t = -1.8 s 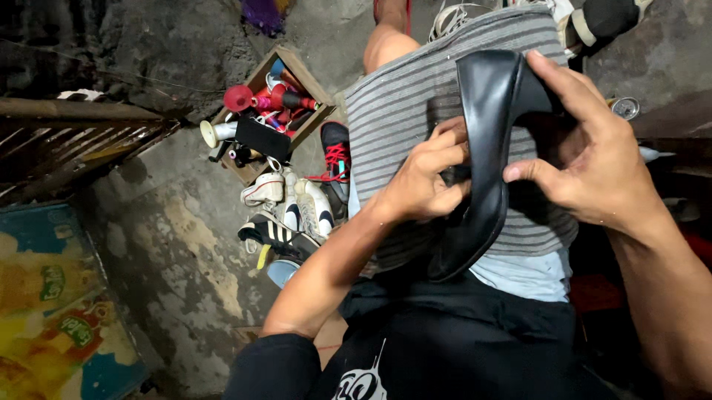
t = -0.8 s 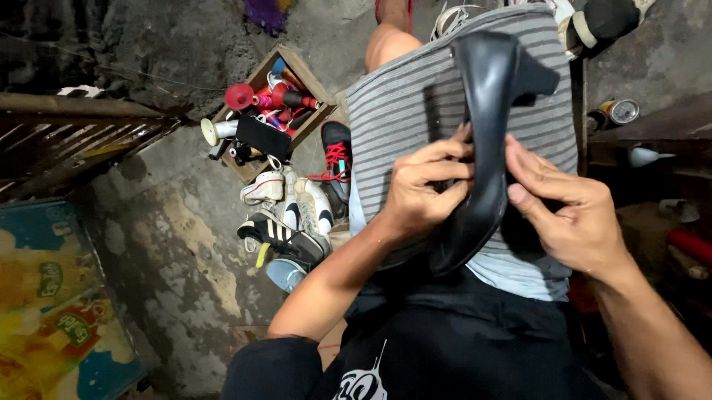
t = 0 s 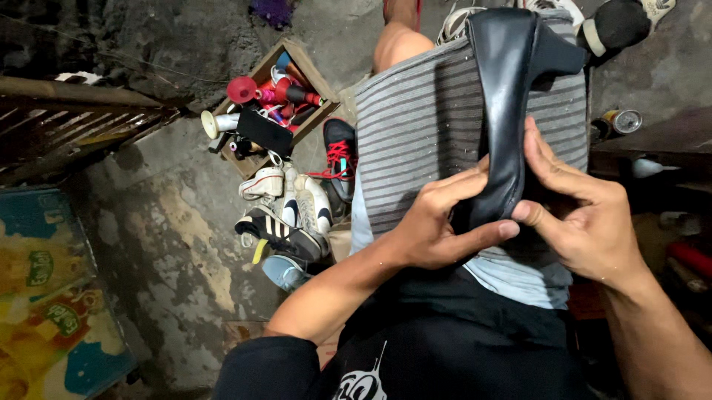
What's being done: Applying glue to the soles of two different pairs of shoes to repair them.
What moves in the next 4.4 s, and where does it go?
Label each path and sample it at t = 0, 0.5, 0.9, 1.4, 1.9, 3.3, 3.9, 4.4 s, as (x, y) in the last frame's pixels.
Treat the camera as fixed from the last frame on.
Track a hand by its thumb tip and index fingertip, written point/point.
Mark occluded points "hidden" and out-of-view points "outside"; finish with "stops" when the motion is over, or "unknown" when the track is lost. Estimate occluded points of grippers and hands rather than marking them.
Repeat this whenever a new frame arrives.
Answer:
black high-heeled shoe: (505, 122) (505, 117) (505, 110) (510, 111) (543, 160) (566, 156) (548, 134) (552, 123)
left hand: (513, 231)/(511, 195) (515, 228)/(503, 215) (516, 225)/(480, 211) (504, 225)/(477, 207) (456, 260)/(457, 228) (416, 224)/(428, 170) (397, 169)/(363, 96) (430, 205)/(360, 108)
right hand: (513, 209)/(529, 140) (512, 207)/(529, 137) (512, 202)/(529, 135) (514, 202)/(531, 138) (565, 187)/(579, 54) outside (668, 127)/(675, 56) (642, 116)/(639, 111)

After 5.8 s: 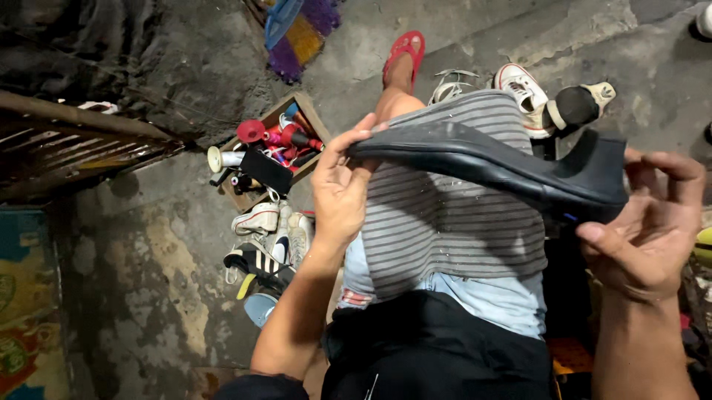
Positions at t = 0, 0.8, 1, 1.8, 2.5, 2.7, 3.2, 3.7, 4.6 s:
black high-heeled shoe: (501, 172) (482, 155) (484, 161) (492, 167) (507, 183) (513, 196) (513, 211) (478, 170) (455, 155)
left hand: (379, 156)/(370, 135) (493, 190)/(475, 176) (488, 189)/(473, 180) (493, 186)/(481, 168) (508, 206)/(503, 177) (516, 217)/(506, 194) (509, 195)/(501, 205) (526, 215)/(508, 191) (519, 246)/(490, 244)
right hand: (590, 228)/(658, 163) (510, 253)/(551, 207) (516, 256)/(557, 210) (529, 197)/(522, 176) (545, 172)/(531, 145) (543, 167)/(534, 124) (547, 170)/(529, 126) (641, 219)/(576, 160) (543, 209)/(516, 158)

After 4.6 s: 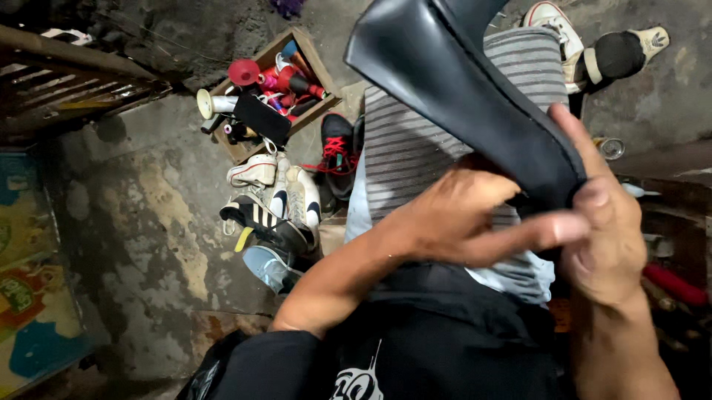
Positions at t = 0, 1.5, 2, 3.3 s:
black high-heeled shoe: (489, 111) (509, 131) (521, 151) (539, 210)
left hand: (563, 231)/(520, 221) (520, 154)/(485, 192) (528, 163)/(480, 191) (555, 177)/(555, 147)
right hand: (596, 185)/(561, 118) (556, 181)/(542, 136) (562, 136)/(531, 125) (639, 128)/(578, 134)

